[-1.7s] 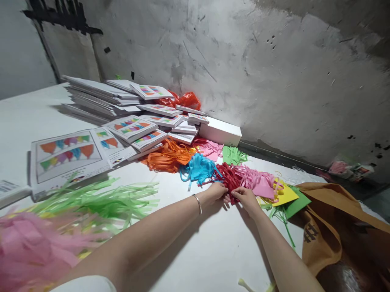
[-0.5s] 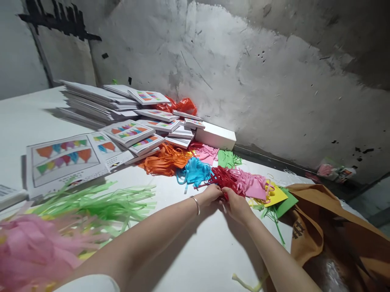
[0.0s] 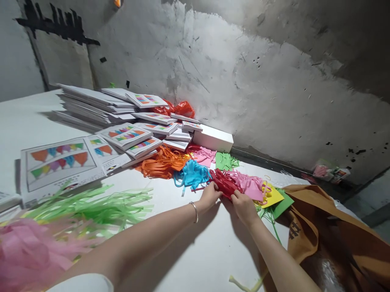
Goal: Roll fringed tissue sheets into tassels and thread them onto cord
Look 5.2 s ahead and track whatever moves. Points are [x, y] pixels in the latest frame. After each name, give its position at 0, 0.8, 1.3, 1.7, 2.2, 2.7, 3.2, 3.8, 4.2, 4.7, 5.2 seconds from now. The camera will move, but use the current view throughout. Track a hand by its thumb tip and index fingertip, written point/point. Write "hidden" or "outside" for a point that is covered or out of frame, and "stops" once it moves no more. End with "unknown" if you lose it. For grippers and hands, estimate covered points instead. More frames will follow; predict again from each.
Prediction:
red fringed tissue sheet: hidden hidden hidden [251, 214] [250, 225] [253, 243] outside outside outside outside outside
stack of folded red fringed tissue: [225, 184] [229, 196] [232, 198] [224, 162] [224, 172] [223, 182] stops
left hand: [228, 192]/[227, 190] [226, 158]/[224, 156] [234, 221]/[231, 216] [221, 146]/[218, 144] [229, 179]/[228, 174] [242, 243]/[240, 247] [184, 288]/outside outside outside outside outside
right hand: [229, 202]/[231, 198] [248, 218]/[252, 217] [254, 221]/[254, 222] [261, 235]/[263, 234] [265, 243]/[259, 248] [264, 262]/[254, 250] outside outside outside outside outside

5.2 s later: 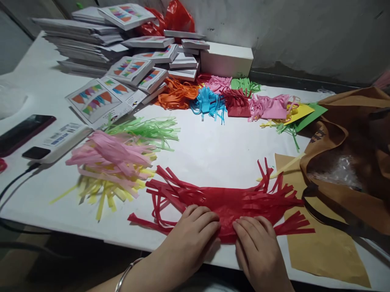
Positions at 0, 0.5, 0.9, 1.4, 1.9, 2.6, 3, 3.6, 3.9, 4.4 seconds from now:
red fringed tissue sheet: [227, 211] [225, 204] [223, 201] [222, 199] [222, 202] [220, 203] [225, 203] stops
left hand: [213, 234]/[223, 229] [209, 204]/[208, 213] [213, 192]/[208, 198] [215, 210]/[217, 213] [208, 197]/[205, 205] [215, 207]/[213, 212] [207, 204]/[208, 209] [215, 203]/[215, 208] [216, 207]/[214, 212] [212, 206]/[212, 211]
right hand: [240, 235]/[231, 225] [241, 210]/[235, 214] [239, 207]/[230, 200] [233, 216]/[224, 210] [237, 198]/[238, 208] [228, 210]/[223, 215] [241, 208]/[236, 211] [228, 207]/[225, 214] [231, 215]/[223, 217] [238, 212]/[232, 217]

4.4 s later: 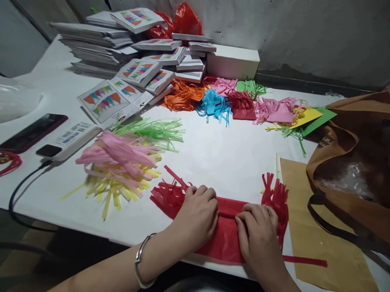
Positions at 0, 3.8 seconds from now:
red fringed tissue sheet: [228, 208] [333, 265]
left hand: [215, 209]/[215, 214] outside/[359, 251]
right hand: [242, 217]/[236, 222] outside

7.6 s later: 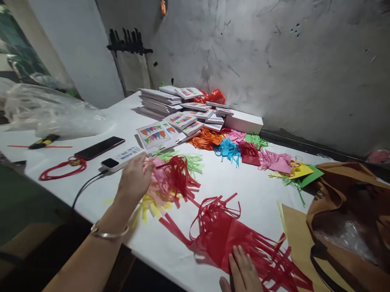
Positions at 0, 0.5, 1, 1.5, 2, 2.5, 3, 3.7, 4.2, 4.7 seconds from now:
red fringed tissue sheet: [230, 239] [234, 245] [229, 248] [229, 245] [230, 247] [228, 248] [226, 244] [229, 253] [224, 249] [225, 252]
left hand: [161, 165]/[155, 159] [227, 263]/[232, 259] [217, 245]/[218, 253] [214, 232]/[218, 237] [225, 249]/[224, 249] [214, 233]/[213, 243] [219, 242]/[220, 239] [218, 244]/[217, 251] [216, 238]/[219, 245] [220, 245]/[222, 252]
right hand: [227, 267]/[226, 254] [242, 274]/[232, 260] [243, 248]/[240, 248] [247, 240]/[241, 235] [238, 258]/[230, 254] [245, 245]/[244, 259] [235, 250]/[227, 247] [246, 257]/[241, 261] [241, 252]/[233, 249] [240, 255]/[230, 257]

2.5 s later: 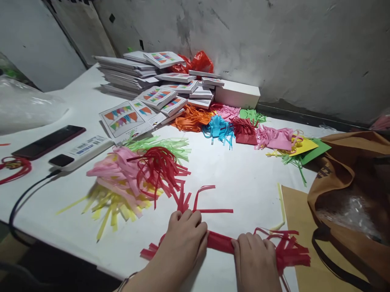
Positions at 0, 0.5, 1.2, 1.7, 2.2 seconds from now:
red fringed tissue sheet: [220, 242] [217, 239] [221, 249] [216, 246] [216, 250]
left hand: [203, 230]/[203, 240] [209, 239]/[210, 237] [207, 243]/[206, 251] [205, 235]/[209, 242] [210, 243]/[212, 252]
right hand: [239, 239]/[238, 252] [227, 249]/[217, 245] [240, 255]/[235, 257] [234, 251]/[224, 248] [233, 256]/[222, 256]

